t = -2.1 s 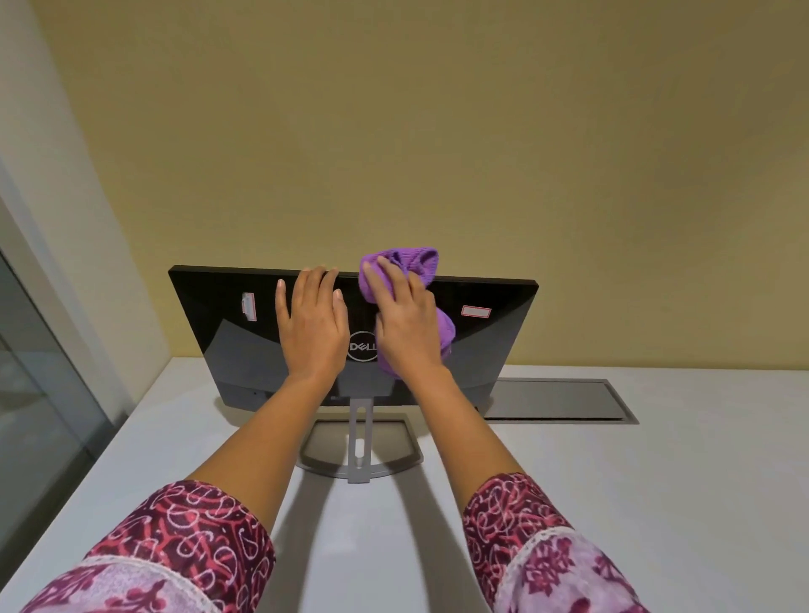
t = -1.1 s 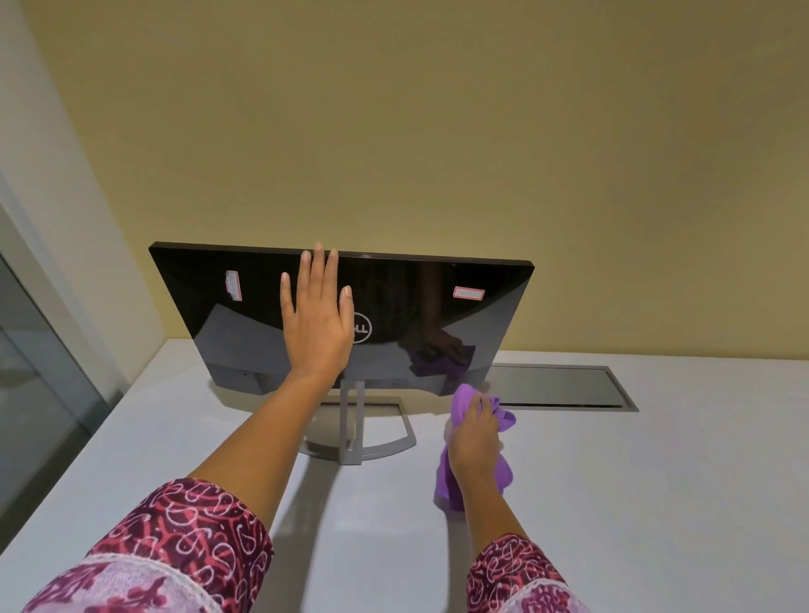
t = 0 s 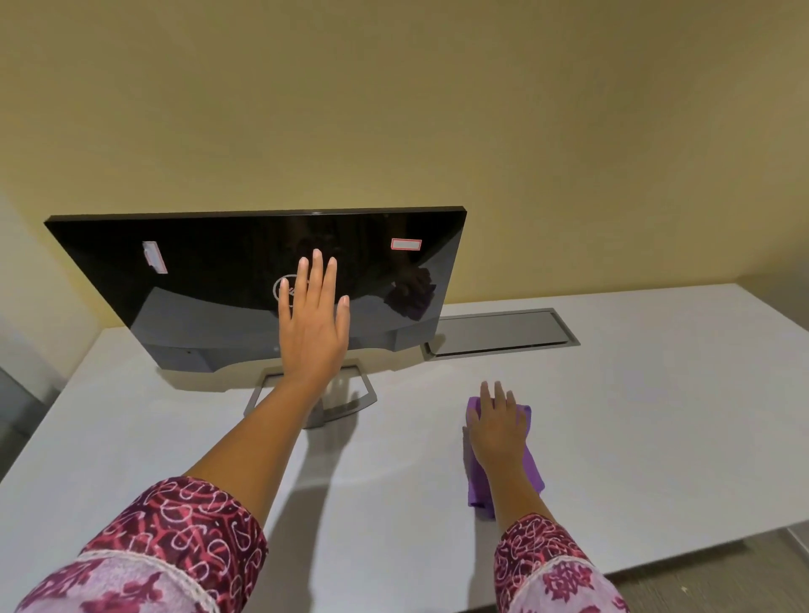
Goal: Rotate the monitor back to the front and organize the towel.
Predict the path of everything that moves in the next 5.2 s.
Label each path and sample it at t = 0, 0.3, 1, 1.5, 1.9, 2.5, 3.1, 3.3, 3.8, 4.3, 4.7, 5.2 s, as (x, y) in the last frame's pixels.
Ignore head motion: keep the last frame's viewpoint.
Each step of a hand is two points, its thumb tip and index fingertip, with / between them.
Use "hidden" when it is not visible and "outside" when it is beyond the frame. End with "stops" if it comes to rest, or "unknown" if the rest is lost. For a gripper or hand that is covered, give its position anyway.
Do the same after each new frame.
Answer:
black Dell monitor: (278, 291) (278, 291) (271, 290) (276, 287) (279, 291) (259, 321) (286, 374) (297, 378) (291, 366) (291, 370) (290, 366) (321, 356)
purple towel: (502, 458) (485, 471) stops
left hand: (340, 294)/(322, 257) (294, 241)/(280, 202) (191, 218)/(190, 200) (185, 201)/(193, 216) (186, 210)/(187, 219) (181, 237)/(188, 253) (279, 267)/(276, 282) (290, 269)/(288, 282) (228, 255)/(263, 216) (233, 232)/(290, 203) (230, 222)/(286, 215) (229, 220)/(268, 214)
right hand: (468, 403)/(485, 375) (423, 251)/(436, 224) (356, 212)/(362, 199) (358, 207)/(362, 199) (358, 202)/(357, 193) (351, 190)/(330, 183) (317, 190)/(270, 178) (322, 195)/(274, 180) (291, 221)/(295, 210) (271, 257)/(297, 263) (270, 269)/(292, 283) (302, 263)/(298, 253)

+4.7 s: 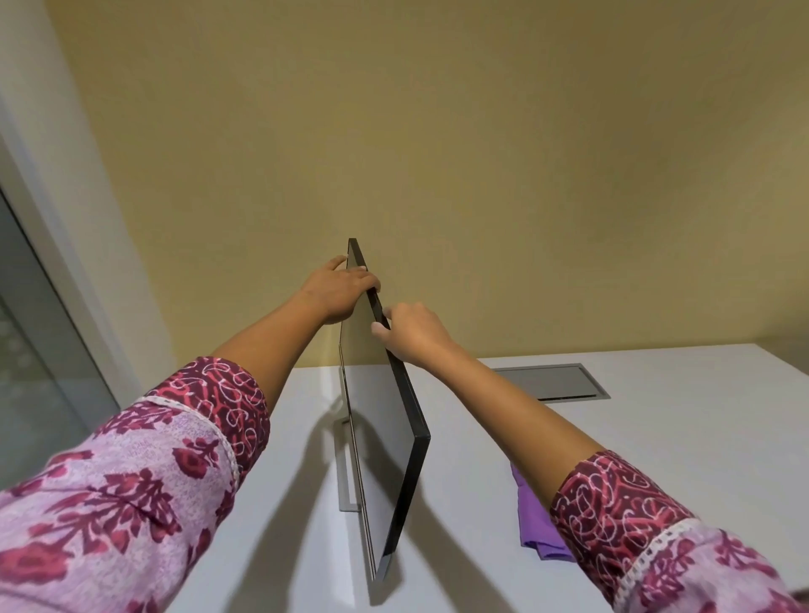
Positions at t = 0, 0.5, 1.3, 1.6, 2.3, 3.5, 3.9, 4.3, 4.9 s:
black Dell monitor: (377, 402) (401, 396) (381, 366) (380, 366) (379, 364) (367, 361) (350, 373) stops
left hand: (340, 287)/(377, 282) (340, 286)/(364, 282) (357, 294)/(358, 286) (346, 291)/(350, 284) (335, 286)/(342, 288) (383, 301)/(371, 288) (464, 352)/(460, 332) (506, 412)/(506, 398) (559, 462)/(530, 448)
right hand: (377, 322)/(390, 333) (399, 318)/(390, 311) (432, 292)/(419, 286) (451, 292)/(442, 284) (465, 284)/(455, 282) (497, 290)/(493, 275) (558, 343)/(564, 322) (568, 423)/(574, 408) (552, 469)/(552, 460)

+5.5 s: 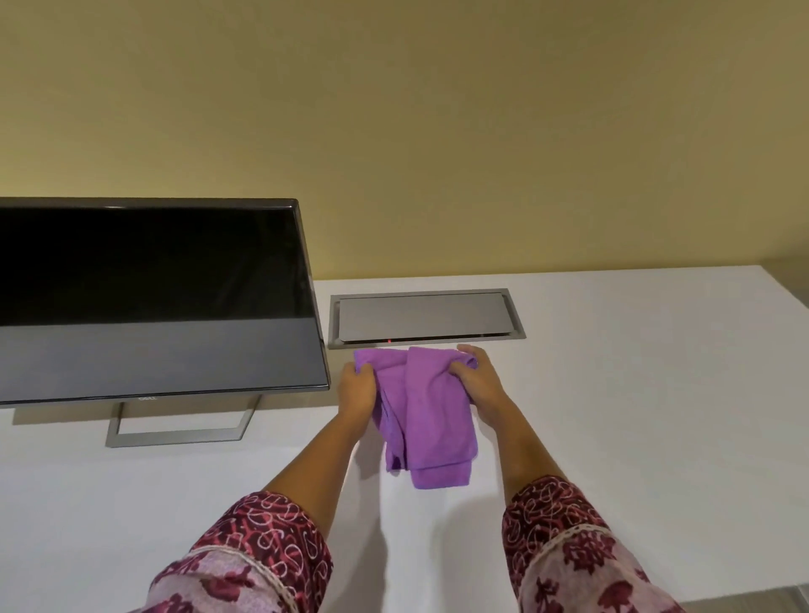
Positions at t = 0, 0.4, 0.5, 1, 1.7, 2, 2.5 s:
purple towel: (423, 411) (450, 393) (453, 390) (457, 380) (453, 388) (456, 390) (453, 384)
left hand: (366, 369)/(372, 367) (400, 360)/(404, 359) (415, 357)/(416, 355) (438, 333)/(433, 337) (414, 331)/(395, 319) (454, 373)/(439, 353) (447, 366)/(429, 343)
right hand: (451, 364)/(457, 350) (476, 332)/(472, 337) (473, 323)/(457, 338) (471, 328)/(467, 324) (488, 340)/(502, 321) (462, 360)/(462, 353) (456, 365)/(460, 346)

